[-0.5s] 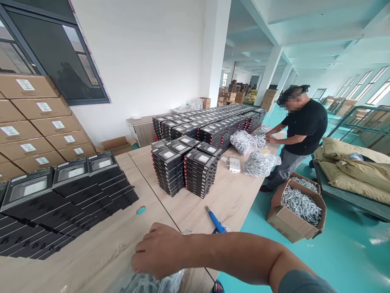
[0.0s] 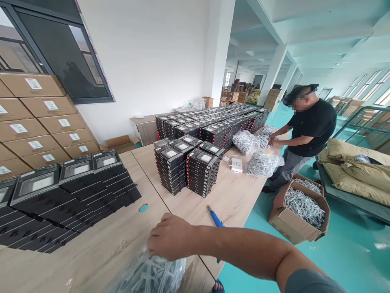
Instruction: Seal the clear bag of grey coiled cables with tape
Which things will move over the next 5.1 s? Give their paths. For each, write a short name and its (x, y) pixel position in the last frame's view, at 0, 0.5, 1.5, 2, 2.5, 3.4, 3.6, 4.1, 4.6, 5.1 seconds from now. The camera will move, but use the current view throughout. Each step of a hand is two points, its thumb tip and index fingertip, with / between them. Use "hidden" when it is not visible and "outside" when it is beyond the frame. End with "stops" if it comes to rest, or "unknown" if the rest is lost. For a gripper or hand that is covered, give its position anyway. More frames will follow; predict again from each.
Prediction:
clear bag of grey coiled cables: (152, 273) outside (165, 255) outside outside outside outside outside outside outside
right hand: (149, 253)/(156, 248) (185, 237)/(194, 232) outside (142, 281)/(140, 280) (150, 272)/(150, 276) (140, 278)/(139, 284) (140, 277)/(140, 285) (137, 281)/(136, 288) (134, 286)/(136, 290) (127, 290)/outside

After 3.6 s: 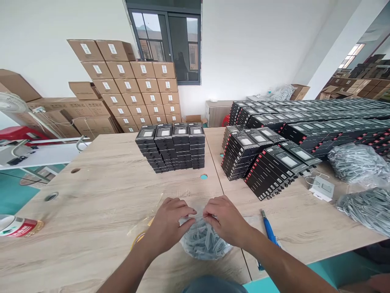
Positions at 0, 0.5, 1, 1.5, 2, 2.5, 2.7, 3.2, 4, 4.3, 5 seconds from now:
clear bag of grey coiled cables: (205, 236) (205, 236) (204, 236) (203, 237) (203, 240) (203, 241) (202, 241) (208, 227) stops
left hand: (194, 218)/(194, 218) (193, 217)/(192, 220) (189, 216)/(188, 220) (184, 216)/(184, 218) (179, 229)/(178, 234) (182, 226)/(181, 226) (185, 224)/(186, 230) (181, 221)/(182, 218) (186, 221)/(185, 208) (191, 213)/(188, 218) (190, 210)/(187, 213)
right hand: (207, 216)/(207, 220) (205, 217)/(205, 220) (202, 217)/(204, 221) (198, 216)/(199, 220) (198, 226)/(200, 229) (195, 222)/(199, 227) (193, 223)/(194, 225) (185, 222)/(186, 220) (242, 214)/(247, 220) (249, 213)/(252, 219) (253, 211)/(252, 215)

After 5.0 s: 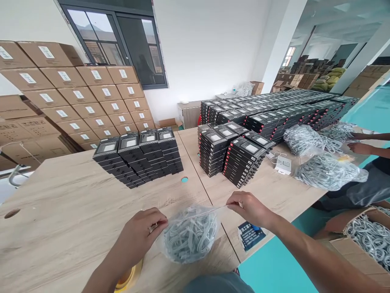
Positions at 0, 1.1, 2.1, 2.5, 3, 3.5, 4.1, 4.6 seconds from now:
clear bag of grey coiled cables: (191, 234) (186, 241) (185, 242) stops
left hand: (167, 222)/(165, 226) (166, 226)/(164, 235) (163, 228)/(163, 235) (164, 228)/(162, 238) (155, 233)/(155, 237) (157, 236)/(156, 241) (157, 232)/(157, 236) (155, 231)/(151, 244)
right hand: (229, 204)/(229, 207) (181, 222)/(183, 225) (178, 226)/(178, 226) (175, 228)/(175, 229) (175, 230)/(173, 229) (172, 232)/(171, 231) (173, 228)/(174, 232) (166, 231)/(167, 233)

